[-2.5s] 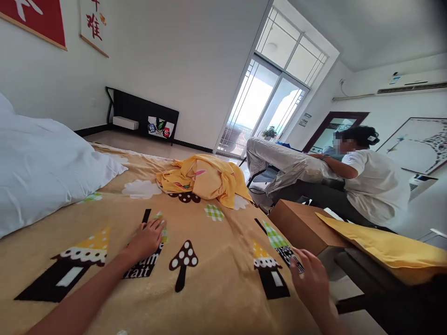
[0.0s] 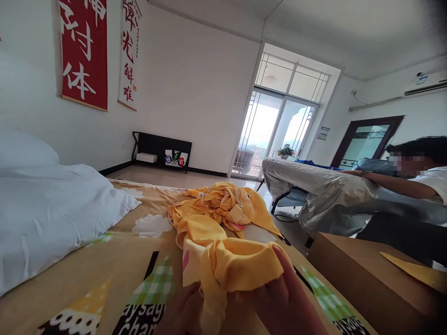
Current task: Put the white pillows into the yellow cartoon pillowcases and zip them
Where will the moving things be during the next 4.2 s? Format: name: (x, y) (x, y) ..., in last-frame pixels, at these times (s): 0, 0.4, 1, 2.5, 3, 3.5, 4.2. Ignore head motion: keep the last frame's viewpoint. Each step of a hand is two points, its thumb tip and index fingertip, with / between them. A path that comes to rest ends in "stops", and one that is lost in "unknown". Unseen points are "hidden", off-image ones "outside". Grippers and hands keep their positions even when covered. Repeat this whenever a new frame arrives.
yellow cartoon pillowcase: (220, 259) (199, 252) (183, 272) (182, 279) (176, 261) (194, 267) (193, 262)
left hand: (200, 322)/(206, 291) (125, 237)/(132, 237) (153, 274)/(160, 248) (134, 327)/(134, 325) (137, 257)/(135, 256) (136, 322)/(148, 303) outside/(184, 291)
right hand: (247, 288)/(244, 263) (255, 275)/(254, 216) (212, 246)/(213, 245) outside/(177, 302) (214, 266)/(211, 270) (261, 234)/(257, 232) (261, 235)/(259, 230)

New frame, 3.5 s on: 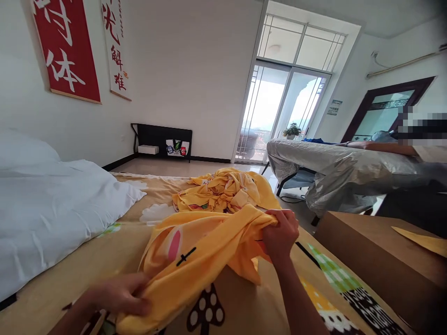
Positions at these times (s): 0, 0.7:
left hand: (147, 303)/(159, 285) (176, 318)/(193, 273)

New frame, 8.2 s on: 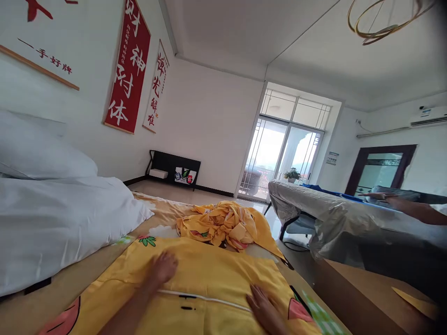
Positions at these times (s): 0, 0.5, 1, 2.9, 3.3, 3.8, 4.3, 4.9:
yellow cartoon pillowcase: (199, 290) (197, 277) (199, 278) (208, 316) (226, 322) (226, 318) (211, 310) (204, 299)
left hand: (177, 263)/(177, 257) (187, 266)/(189, 253) (147, 244)/(145, 238) (108, 334)/(111, 317) (211, 300)/(212, 282) (208, 278)/(208, 272) (168, 281)/(169, 269) (23, 280)/(44, 276)
right hand: (245, 296)/(245, 287) (208, 272)/(205, 262) (257, 271)/(260, 264) (197, 322)/(195, 310) outside/(199, 330) outside outside outside

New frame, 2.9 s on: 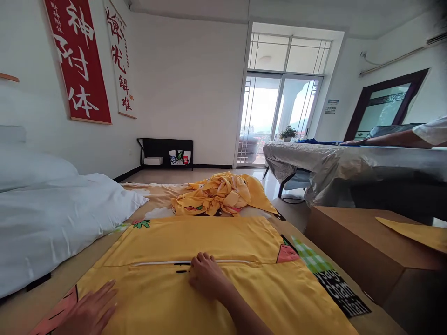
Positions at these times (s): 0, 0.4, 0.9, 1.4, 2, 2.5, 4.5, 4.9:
yellow cartoon pillowcase: (199, 274) (210, 277) (212, 274) (196, 271) (177, 267) (200, 271) (81, 285) (81, 285)
white pillow: (59, 219) (59, 219) (59, 219) (59, 219) (59, 219) outside (317, 148) (248, 266)
left hand: (115, 303)/(118, 290) (205, 260)/(207, 246) (203, 243)/(204, 239) (165, 254)/(165, 244) (20, 282)/(41, 275) (47, 229)/(40, 230) (156, 180)/(162, 161) (168, 235)/(176, 213)
right hand: (193, 279)/(192, 271) (197, 289)/(195, 285) (195, 306)/(191, 299) (198, 308)/(187, 299) (201, 303)/(187, 300) (201, 302)/(188, 293) (291, 16)/(287, 28) (196, 208)/(192, 204)

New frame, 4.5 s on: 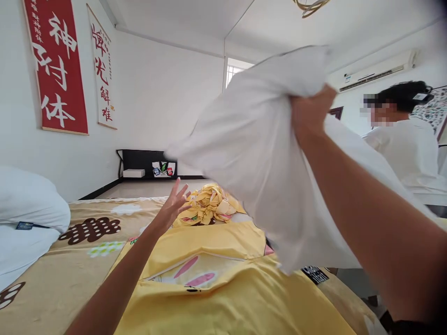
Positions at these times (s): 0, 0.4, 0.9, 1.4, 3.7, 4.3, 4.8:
yellow cartoon pillowcase: (206, 279) (206, 279) (206, 279) (206, 279) (145, 296) (134, 288) (146, 284)
white pillow: (286, 167) (253, 255) (240, 252) (247, 246) (246, 258) (243, 258) (246, 253)
left hand: (180, 194)/(175, 177) (180, 243)/(180, 224) (173, 237)/(174, 230) (177, 239)/(179, 238) (173, 247)/(167, 254) (163, 267)/(165, 261) (165, 252)/(168, 247)
right hand: (271, 102)/(268, 105) (202, 216)/(199, 213) (193, 226)/(189, 220) (196, 224)/(196, 222) (178, 275)/(176, 269) (172, 285)/(168, 276) (176, 256)/(177, 250)

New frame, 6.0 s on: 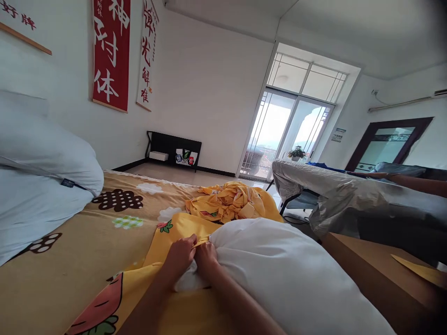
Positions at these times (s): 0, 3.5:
yellow cartoon pillowcase: (171, 279) (169, 324)
left hand: (193, 249)/(196, 247) outside

